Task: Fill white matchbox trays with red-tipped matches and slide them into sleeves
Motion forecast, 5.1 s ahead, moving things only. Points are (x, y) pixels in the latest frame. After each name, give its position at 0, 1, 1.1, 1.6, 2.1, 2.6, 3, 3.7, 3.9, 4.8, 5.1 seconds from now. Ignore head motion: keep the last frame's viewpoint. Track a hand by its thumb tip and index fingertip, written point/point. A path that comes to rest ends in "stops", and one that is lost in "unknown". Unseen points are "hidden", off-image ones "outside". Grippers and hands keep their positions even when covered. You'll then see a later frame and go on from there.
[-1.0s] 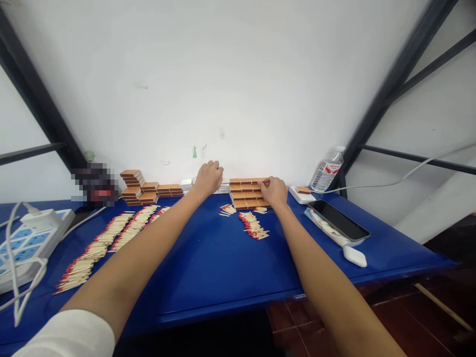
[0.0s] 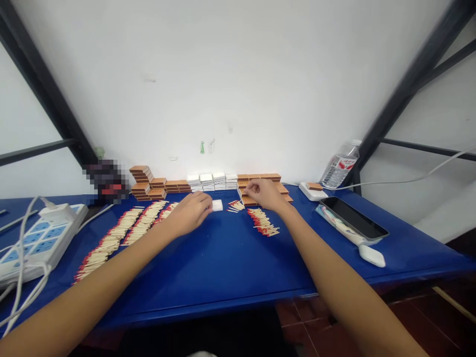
white matchbox tray: (216, 205) (215, 226) (216, 225) (217, 226) (218, 227) (218, 231) (218, 229) (216, 226) (216, 227) stops
left hand: (212, 208)/(213, 209) (213, 233)/(211, 224) (212, 232)/(211, 224) (213, 234)/(211, 226) (214, 235)/(212, 227) (216, 239)/(214, 231) (214, 237)/(212, 230) (213, 235)/(211, 226) (213, 234)/(211, 226) (215, 237)/(213, 229) (215, 238)/(214, 229)
right hand: (246, 190)/(248, 194) (217, 223)/(220, 225) (219, 222)/(221, 224) (239, 208)/(243, 210) (232, 219)/(235, 218) (230, 223)/(233, 224) (234, 224)/(235, 226) (230, 219)/(232, 221) (222, 223)/(225, 224) (232, 220)/(235, 221) (233, 222)/(236, 223)

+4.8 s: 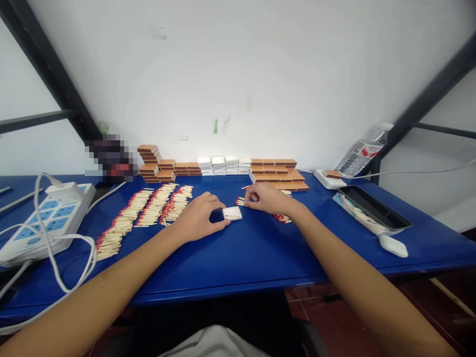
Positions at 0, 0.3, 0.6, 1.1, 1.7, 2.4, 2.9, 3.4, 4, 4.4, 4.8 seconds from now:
right hand: (245, 205)/(249, 206) (247, 207)/(249, 208) (247, 208)/(248, 209) (247, 206)/(247, 209) (243, 204)/(244, 206) (242, 208)/(243, 209) (246, 202)/(247, 203) (244, 201)/(246, 203) (245, 204)/(246, 206) (238, 211)/(239, 213) (245, 201)/(249, 202)

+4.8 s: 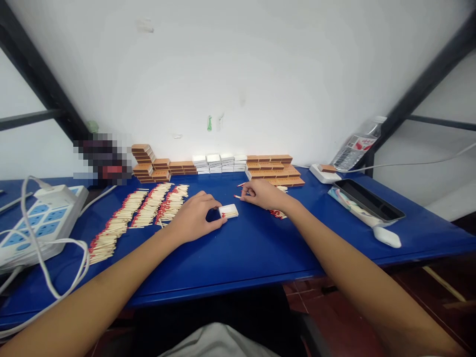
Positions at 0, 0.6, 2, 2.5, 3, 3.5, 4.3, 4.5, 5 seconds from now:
right hand: (242, 198)/(245, 200) (234, 201)/(239, 203) (244, 192)/(247, 194) (233, 210)/(236, 209) (231, 211)/(235, 212) (250, 192)/(253, 192) (239, 201)/(243, 201) stops

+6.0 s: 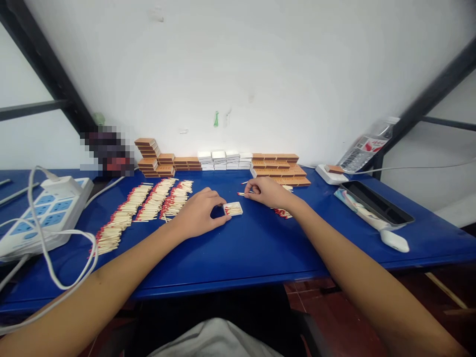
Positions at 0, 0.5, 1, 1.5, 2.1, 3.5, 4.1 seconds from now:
red-tipped match: (242, 194) (243, 195) (232, 207) hidden hidden hidden hidden
right hand: (246, 195)/(248, 197) (246, 194)/(249, 197) (236, 205)/(239, 206) (245, 195)/(247, 198) (248, 192)/(252, 195) (255, 187)/(256, 186) (249, 195)/(250, 197)

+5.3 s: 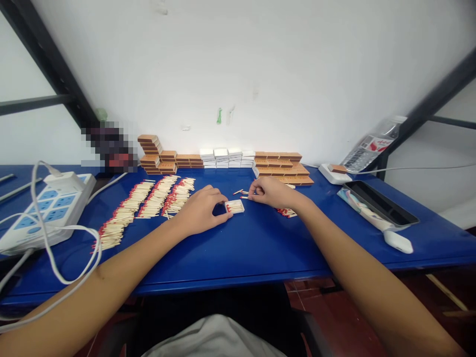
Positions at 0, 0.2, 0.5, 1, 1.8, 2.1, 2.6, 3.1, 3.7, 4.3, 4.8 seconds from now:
red-tipped match: (245, 198) (241, 197) (234, 203) hidden hidden hidden hidden hidden hidden hidden hidden
red-tipped match: (244, 192) (244, 192) (244, 193) (245, 195) (244, 199) (244, 198) (235, 202) hidden hidden hidden hidden
right hand: (250, 197)/(253, 200) (246, 196)/(249, 199) (238, 200)/(241, 203) (250, 194)/(251, 197) (248, 199)/(252, 201) (248, 197)/(249, 198) (239, 201)/(242, 203) (251, 192)/(252, 194) (243, 193)/(246, 196) (240, 196)/(242, 197) (241, 198)/(240, 198)

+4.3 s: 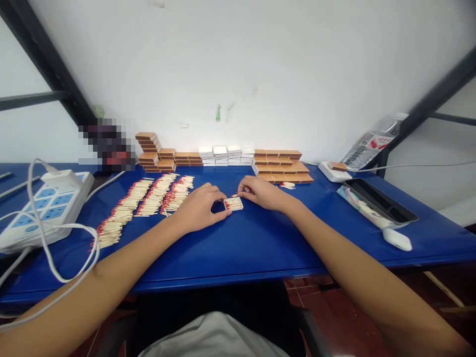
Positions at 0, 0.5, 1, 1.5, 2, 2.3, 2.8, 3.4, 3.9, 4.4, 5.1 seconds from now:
red-tipped match: hidden hidden hidden hidden (251, 190) (251, 190) (251, 190) (237, 197) hidden hidden hidden
right hand: (239, 194)/(241, 195) (240, 196)/(239, 196) (237, 193)/(241, 196) (244, 190)/(248, 191) (256, 184)/(256, 183) (258, 185)/(260, 188) (254, 189)/(256, 190) (242, 196)/(246, 200) (235, 192)/(234, 190) (253, 187)/(254, 188) (255, 181)/(254, 186)

